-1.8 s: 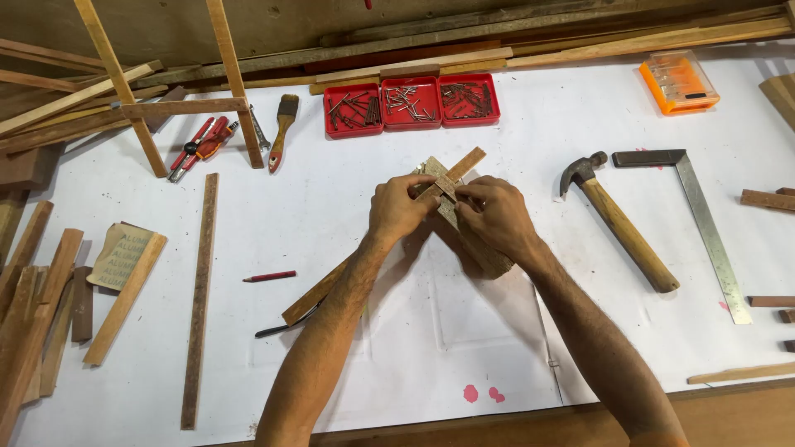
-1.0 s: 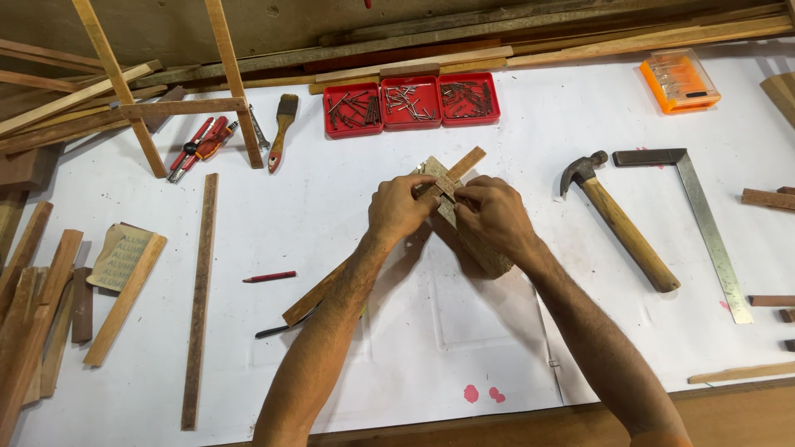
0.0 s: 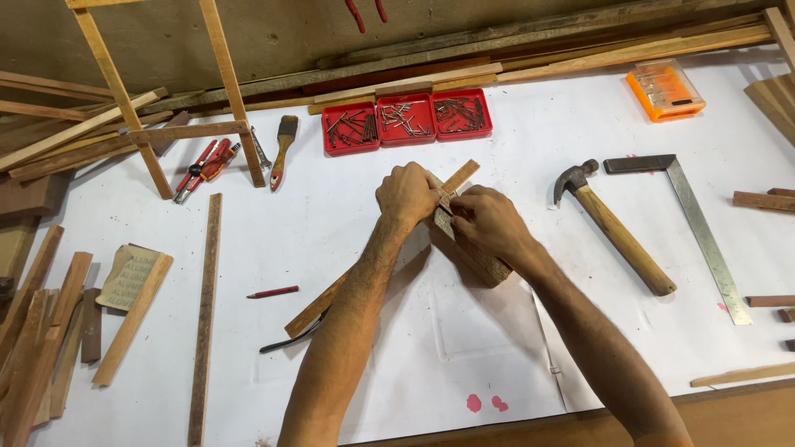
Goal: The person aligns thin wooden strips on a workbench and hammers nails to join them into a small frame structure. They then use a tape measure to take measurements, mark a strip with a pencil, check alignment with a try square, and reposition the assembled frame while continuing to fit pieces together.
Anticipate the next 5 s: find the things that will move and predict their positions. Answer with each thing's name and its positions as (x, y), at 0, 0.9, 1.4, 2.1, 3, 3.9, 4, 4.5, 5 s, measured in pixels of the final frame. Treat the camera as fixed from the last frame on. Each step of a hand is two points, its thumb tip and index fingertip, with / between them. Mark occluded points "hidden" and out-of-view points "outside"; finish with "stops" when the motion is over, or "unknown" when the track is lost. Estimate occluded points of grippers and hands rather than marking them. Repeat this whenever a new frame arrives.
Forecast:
claw hammer with wooden handle: (611, 223) (611, 223) (611, 223) (611, 223) (611, 223) (629, 211) (626, 211) (622, 213) (558, 196)
short wooden strip: (478, 228) (488, 234) (488, 235) (480, 234) (496, 237) (490, 229) stops
left hand: (440, 195)/(434, 193) (442, 190)/(438, 186) (442, 192)/(440, 187) (438, 192)/(438, 186) (472, 196)/(467, 191) (586, 201)/(581, 197) (588, 201)/(583, 196) (597, 201)/(592, 198) (484, 165)/(478, 159)
right hand: (455, 221)/(453, 205) (441, 180)/(448, 172) (443, 184)/(448, 174) (447, 205)/(445, 196) (475, 211)/(474, 193) (599, 196)/(610, 183) (598, 197)/(610, 187) (600, 193)/(612, 199) (529, 186)/(530, 185)

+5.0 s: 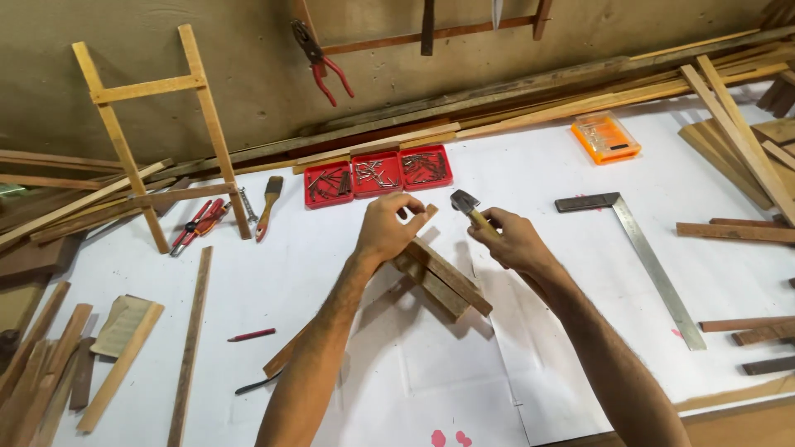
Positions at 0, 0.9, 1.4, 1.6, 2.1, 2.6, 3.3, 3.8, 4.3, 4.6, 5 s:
claw hammer with wooden handle: (494, 237) (448, 256) (436, 247) (439, 252) (434, 246) (435, 245) (436, 248) (435, 250) (438, 252) (434, 235) (436, 248)
left hand: (426, 214)/(422, 210) (400, 241)/(400, 234) stops
right hand: (469, 230)/(473, 230) (423, 248)/(426, 243) (417, 239)/(420, 233) (419, 243)/(427, 240) (416, 240)/(423, 236) (418, 239)/(424, 241) (418, 239)/(424, 238) (416, 242)/(426, 248) (417, 243)/(428, 245) (417, 228)/(421, 224) (418, 238)/(425, 233)

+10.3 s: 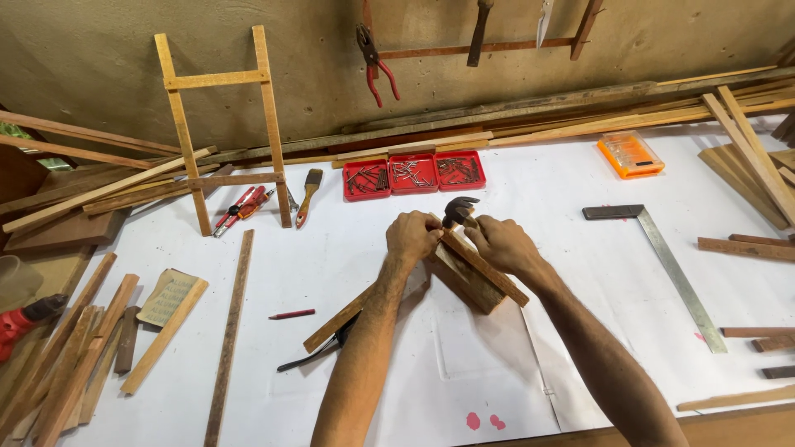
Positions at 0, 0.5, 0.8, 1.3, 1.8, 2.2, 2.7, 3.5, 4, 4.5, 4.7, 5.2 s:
claw hammer with wooden handle: (487, 238) (483, 238) (486, 232) (486, 236) (493, 238) (527, 246) (533, 250) (505, 219) (496, 218) (492, 227) (497, 211) (490, 225)
long thin wooden strip: (385, 278) (386, 279) (385, 278) (386, 279) (388, 278) (388, 273) (394, 263) stops
short wooden strip: (482, 267) (483, 267) (482, 265) (484, 267) (485, 267) (483, 267) (487, 256) stops
right hand: (467, 230)/(474, 235) (464, 231)/(474, 233) (466, 223)/(470, 224) (466, 227)/(474, 230) (474, 230)/(478, 229) (497, 233)/(506, 227) (506, 237)/(519, 231) (486, 211)/(488, 206) (480, 209)/(480, 208) (475, 215)/(477, 222) (482, 202)/(482, 202) (473, 214)/(475, 222)

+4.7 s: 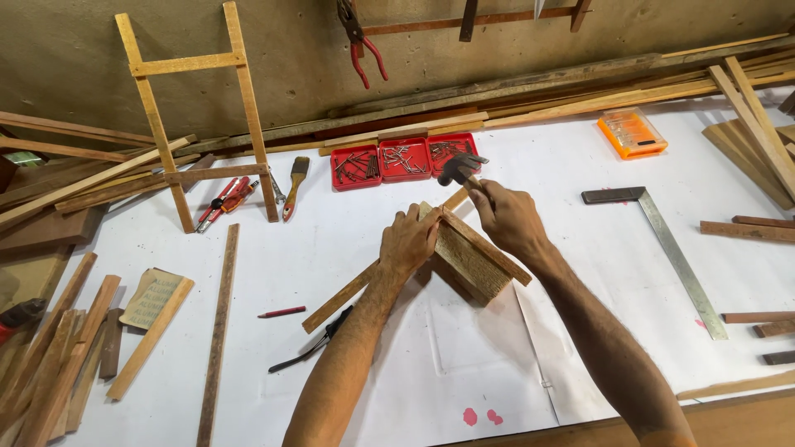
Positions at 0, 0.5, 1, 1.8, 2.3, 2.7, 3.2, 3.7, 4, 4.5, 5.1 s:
claw hammer with wooden handle: (492, 202) (485, 218) (482, 220) (487, 205) (483, 220) stops
right hand: (476, 194)/(475, 193) (466, 207)/(468, 214) (462, 210)/(467, 219) (472, 196)/(472, 196) (463, 209)/(466, 213) (462, 213)/(463, 216) (462, 213)/(465, 214) (463, 211)/(467, 219) stops

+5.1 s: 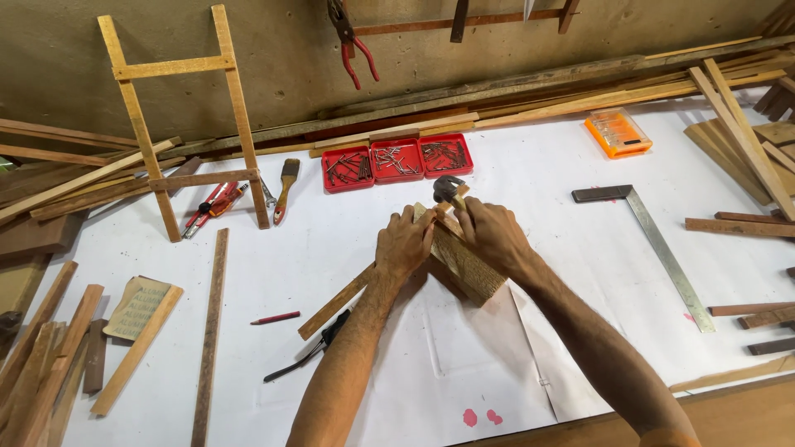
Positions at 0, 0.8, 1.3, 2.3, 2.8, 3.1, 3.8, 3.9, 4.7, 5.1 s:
claw hammer with wooden handle: (478, 221) (480, 228) (479, 222) (493, 231) (558, 239) (561, 246) (554, 250) stops
long thin wooden strip: (385, 261) (384, 261) (382, 262) (384, 261) (402, 255) (419, 245) (416, 262) (410, 262) (314, 269) (314, 283)
short wooden strip: (477, 245) (478, 247) (476, 246) (480, 248) (491, 233) (511, 238) (496, 206) (487, 201) (390, 256) (388, 261)
left hand: (432, 228)/(431, 211) (431, 227)/(431, 210) (429, 227)/(428, 210) (433, 227)/(431, 211) (438, 220)/(425, 193) (450, 222)/(454, 213) (430, 201)/(438, 206) (419, 200)/(429, 204) (340, 259)/(329, 239) (342, 261)/(336, 246)
right hand: (459, 211)/(465, 223) (457, 216)/(464, 226) (456, 212)/(462, 222) (466, 218)/(467, 216) (527, 226)/(538, 214) (533, 234)/(541, 224) (556, 202)/(535, 211) (567, 194)/(534, 205) (432, 286)/(435, 275) (446, 284)/(449, 238)

